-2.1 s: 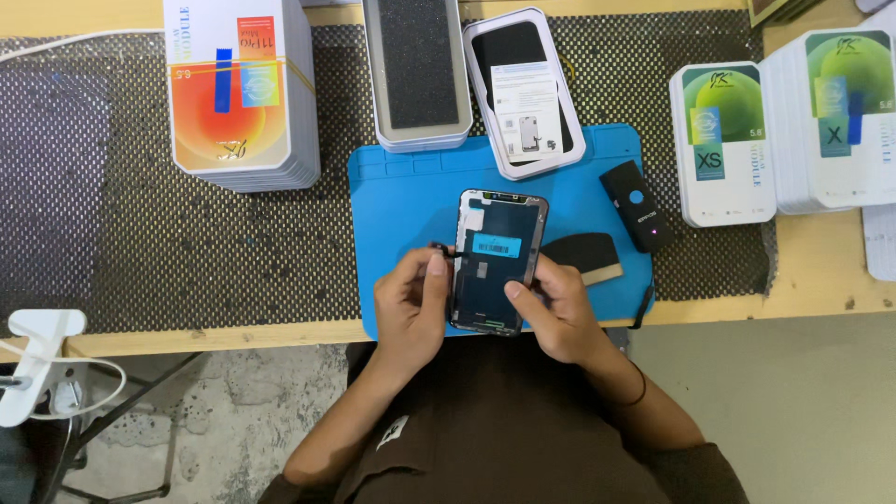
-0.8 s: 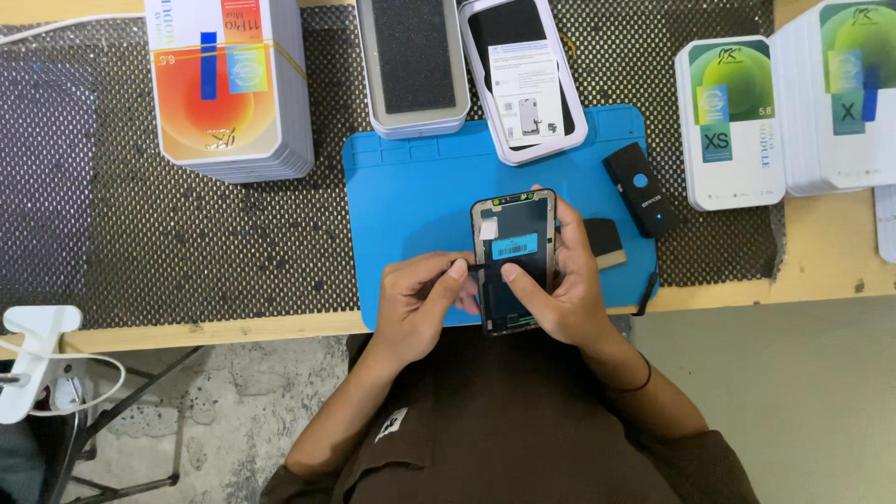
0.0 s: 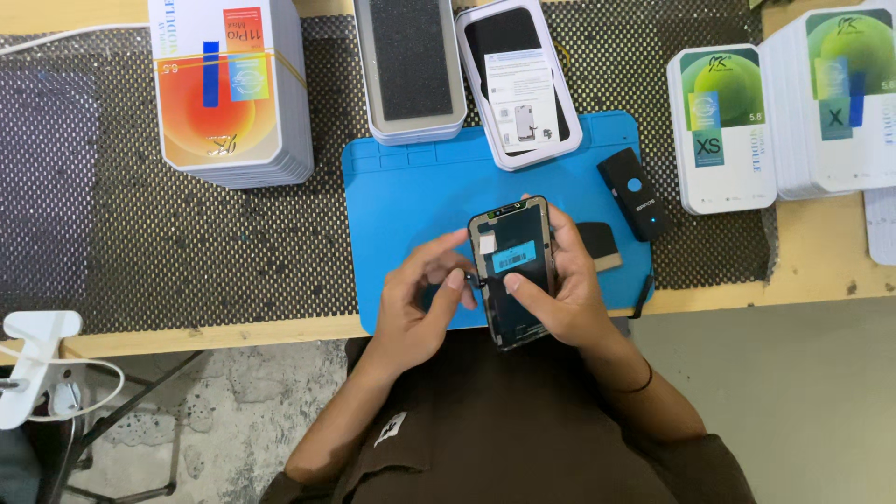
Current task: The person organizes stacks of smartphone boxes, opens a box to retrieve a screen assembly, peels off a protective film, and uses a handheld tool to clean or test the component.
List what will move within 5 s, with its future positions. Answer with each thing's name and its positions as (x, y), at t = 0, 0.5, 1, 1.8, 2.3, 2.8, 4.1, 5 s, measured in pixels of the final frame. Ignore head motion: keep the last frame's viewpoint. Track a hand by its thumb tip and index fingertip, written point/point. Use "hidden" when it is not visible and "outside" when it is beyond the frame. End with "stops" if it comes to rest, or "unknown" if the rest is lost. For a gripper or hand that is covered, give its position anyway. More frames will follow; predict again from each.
black smartphone screen assembly: (515, 272) (506, 272) (488, 273) (490, 274) (498, 266) (500, 267) (502, 265) (490, 273)
left hand: (458, 276)/(468, 235) (472, 278)/(481, 270) (466, 271)/(441, 266) (466, 272)/(449, 267) (463, 273)/(450, 267) (458, 268)/(474, 268) (447, 263)/(440, 261) (465, 273)/(442, 247)
right hand: (509, 274)/(525, 195) (513, 281)/(525, 197) (502, 291)/(515, 201) (506, 297)/(519, 213) (501, 277)/(525, 198) (504, 270)/(525, 195) (514, 265)/(526, 193) (513, 266)/(516, 199)

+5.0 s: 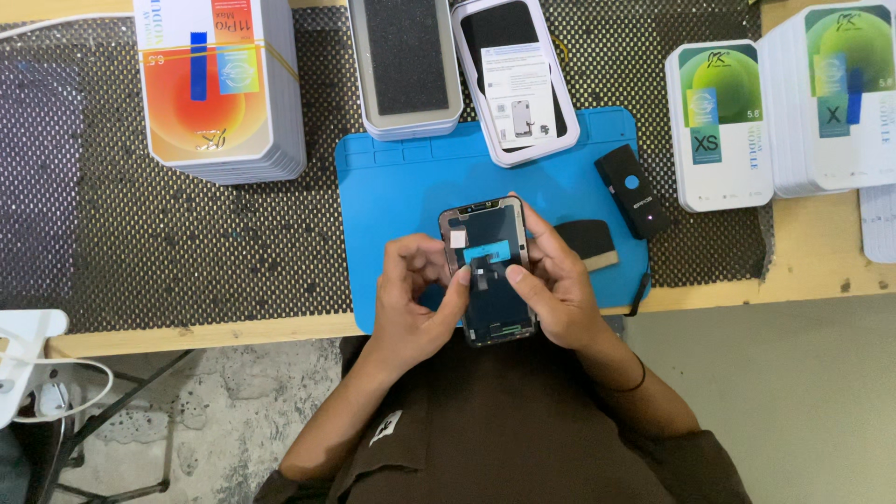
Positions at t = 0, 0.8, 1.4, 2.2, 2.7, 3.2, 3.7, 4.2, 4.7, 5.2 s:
black smartphone screen assembly: (487, 272) (489, 271) (497, 265) (493, 269) (489, 275) (482, 271) (485, 266) (490, 267) (479, 270) (479, 340)
left hand: (461, 271)/(438, 245) (467, 276)/(445, 252) (441, 263)/(426, 239) (464, 277)/(435, 236) (464, 274)/(441, 241) (460, 271)/(424, 240) (432, 257)/(410, 247) (432, 270)/(424, 237) (461, 262)/(465, 230) (480, 313)/(491, 255)
right hand: (510, 264)/(513, 196) (499, 276)/(513, 199) (506, 267)/(528, 192) (504, 268)/(519, 195) (509, 270)/(514, 199) (516, 273)/(523, 208) (517, 268)/(528, 199) (519, 266)/(530, 198) (515, 280)/(521, 204) (508, 286)/(513, 264)

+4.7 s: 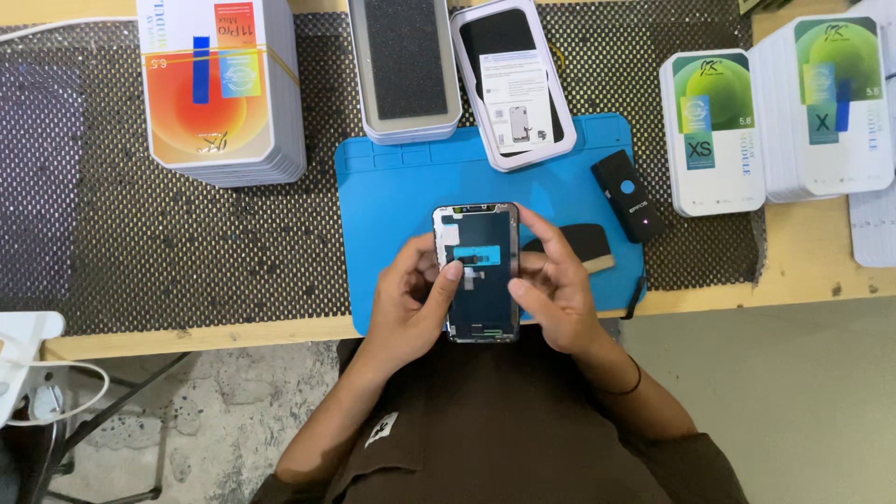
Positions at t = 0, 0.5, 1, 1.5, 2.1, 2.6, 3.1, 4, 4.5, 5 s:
black smartphone screen assembly: (477, 273) (477, 342) (507, 250) (457, 214) (453, 202) (462, 210) (462, 213) (453, 207) (448, 201) (434, 189)
clear protective film: hidden hidden (508, 248) (465, 244) (529, 268) (527, 271) (525, 272) (523, 269) (520, 274) (437, 337)
left hand: (459, 264)/(464, 233) (478, 315)/(489, 258) (491, 343)/(490, 256) (467, 292)/(437, 231) (466, 288)/(429, 219) (464, 294)/(432, 225) (463, 292)/(432, 226) (463, 291)/(430, 221) (456, 285)/(423, 215) (448, 275)/(419, 209)
right hand: (513, 283)/(519, 209) (506, 289)/(511, 267) (546, 195)/(556, 176) (490, 260)/(500, 270) (600, 254)/(607, 255) (597, 256)/(605, 257) (591, 257)/(599, 260) (589, 256)/(598, 260) (571, 279)/(580, 284) (415, 418)/(405, 392)

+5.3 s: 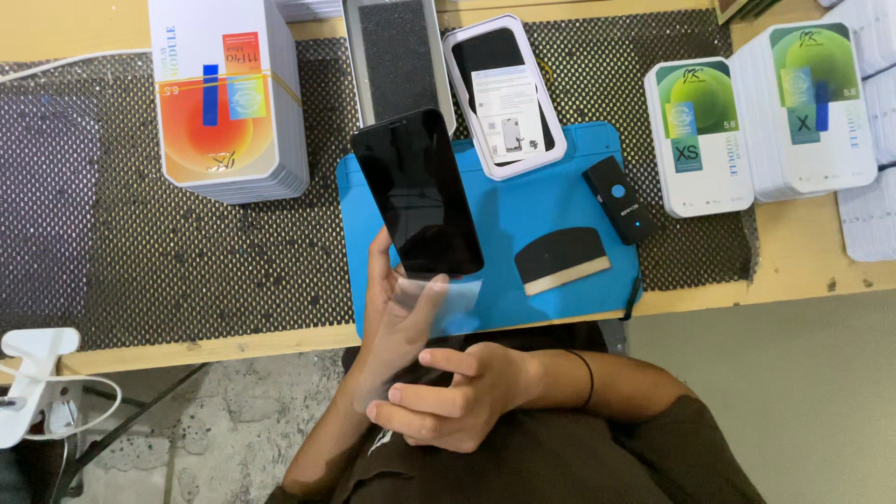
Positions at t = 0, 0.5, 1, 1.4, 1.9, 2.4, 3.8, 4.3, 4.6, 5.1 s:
black smartphone screen assembly: (419, 195) (423, 195) (470, 211) (484, 224) (470, 228) (470, 261) (443, 251) (453, 252) stops
clear protective film: (420, 340) (437, 344) (472, 235) (487, 223) (469, 229) (470, 261) (443, 252) (453, 252) stops
black squeegee with beige felt edge: (561, 260) (561, 260) (561, 260) (561, 260) (561, 260) (561, 260) (561, 260) (561, 260) (566, 267) (508, 315)
left hand: (443, 275)/(407, 214) (446, 276)/(407, 215) (464, 292)/(441, 222) (468, 299)/(456, 233) (461, 307)/(450, 244) (452, 302)/(433, 269) (472, 314)/(435, 250) (492, 313)/(445, 254) (500, 313)/(439, 252) (451, 197)/(436, 185)
right hand: (407, 439)/(369, 401) (459, 410)/(450, 398) (510, 192)/(514, 203) (513, 120)/(513, 135) (513, 247)/(509, 197) (506, 272)/(505, 232) (486, 283)/(482, 236) (487, 278)/(497, 207) (554, 279)/(556, 236) (518, 333)/(491, 332)

